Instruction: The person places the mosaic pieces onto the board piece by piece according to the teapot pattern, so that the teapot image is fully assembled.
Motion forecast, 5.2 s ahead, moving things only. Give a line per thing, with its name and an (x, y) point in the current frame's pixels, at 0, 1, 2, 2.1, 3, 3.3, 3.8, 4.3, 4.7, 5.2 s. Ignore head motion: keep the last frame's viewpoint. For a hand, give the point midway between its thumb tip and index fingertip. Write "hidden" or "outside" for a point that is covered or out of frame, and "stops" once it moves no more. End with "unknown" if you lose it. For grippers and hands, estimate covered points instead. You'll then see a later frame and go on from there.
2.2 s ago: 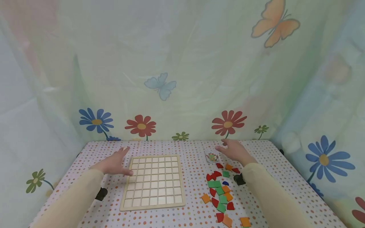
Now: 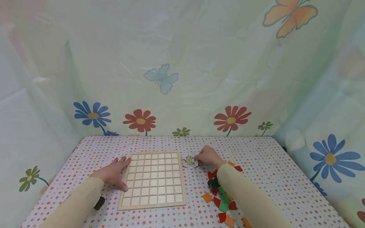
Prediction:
blue semicircle tile: (228, 182) (228, 182) (228, 181) (228, 180) (186, 159) (172, 155) (157, 155) (155, 157) stops
right hand: (205, 160) (232, 169) (236, 182) (236, 181) (195, 161) (181, 157) (166, 156) stops

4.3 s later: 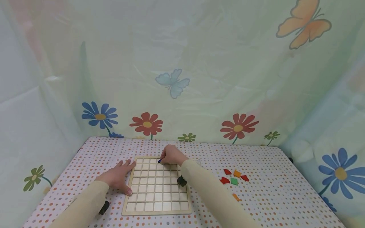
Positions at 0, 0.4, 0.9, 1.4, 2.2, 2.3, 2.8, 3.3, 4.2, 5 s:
red quarter-circle tile: (216, 183) (216, 183) (216, 183) (216, 183) (216, 183) (216, 183) (216, 183) (216, 184) (211, 176) (169, 161)
right hand: (169, 163) (168, 163) (169, 162) (187, 158) (231, 169) (232, 171) (231, 177) (224, 184) (220, 176) (177, 162)

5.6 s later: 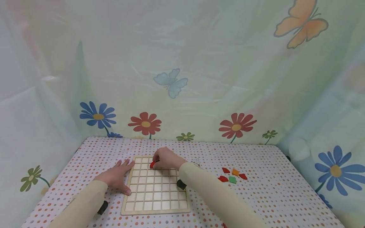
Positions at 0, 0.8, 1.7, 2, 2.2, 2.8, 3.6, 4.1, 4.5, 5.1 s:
orange square tile: (235, 172) (235, 172) (235, 172) (235, 172) hidden hidden (236, 172) (235, 172) (224, 169) (190, 166)
right hand: (161, 165) (161, 167) (170, 163) (187, 162) (201, 162) (238, 172) (245, 173) (245, 173) (232, 170) (199, 167)

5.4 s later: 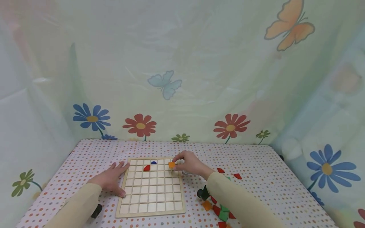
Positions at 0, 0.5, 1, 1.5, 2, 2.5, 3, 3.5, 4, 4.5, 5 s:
orange square tile: (172, 165) (159, 165) (154, 167) stops
red quarter-circle tile: (219, 179) (219, 179) (219, 179) (219, 179) (219, 179) (219, 179) (219, 179) (218, 179) (219, 178) (219, 177) (204, 168)
right hand: (180, 166) (168, 167) (163, 168) (162, 169) (166, 166) (196, 161) (224, 174) (225, 180) (225, 179) (226, 179) (211, 170)

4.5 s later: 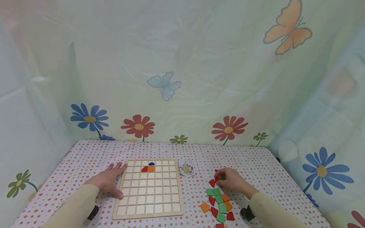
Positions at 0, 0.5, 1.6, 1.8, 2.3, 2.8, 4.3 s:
red quarter-circle tile: (217, 179) (203, 169) (161, 166) (160, 166) stops
right hand: (224, 180) (209, 171) (167, 168) (166, 169) (165, 169) (167, 166) (218, 195)

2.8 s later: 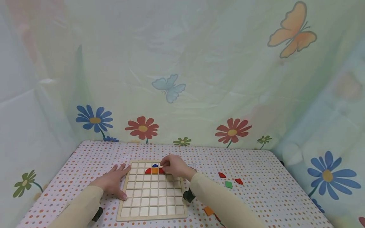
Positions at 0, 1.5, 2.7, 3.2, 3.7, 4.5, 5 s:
green square tile: (213, 195) (213, 195) (214, 195) (213, 195) (202, 188) (174, 178) (166, 174)
right hand: (171, 168) (222, 199) (224, 197) (223, 197) (212, 190) (185, 179) (175, 176)

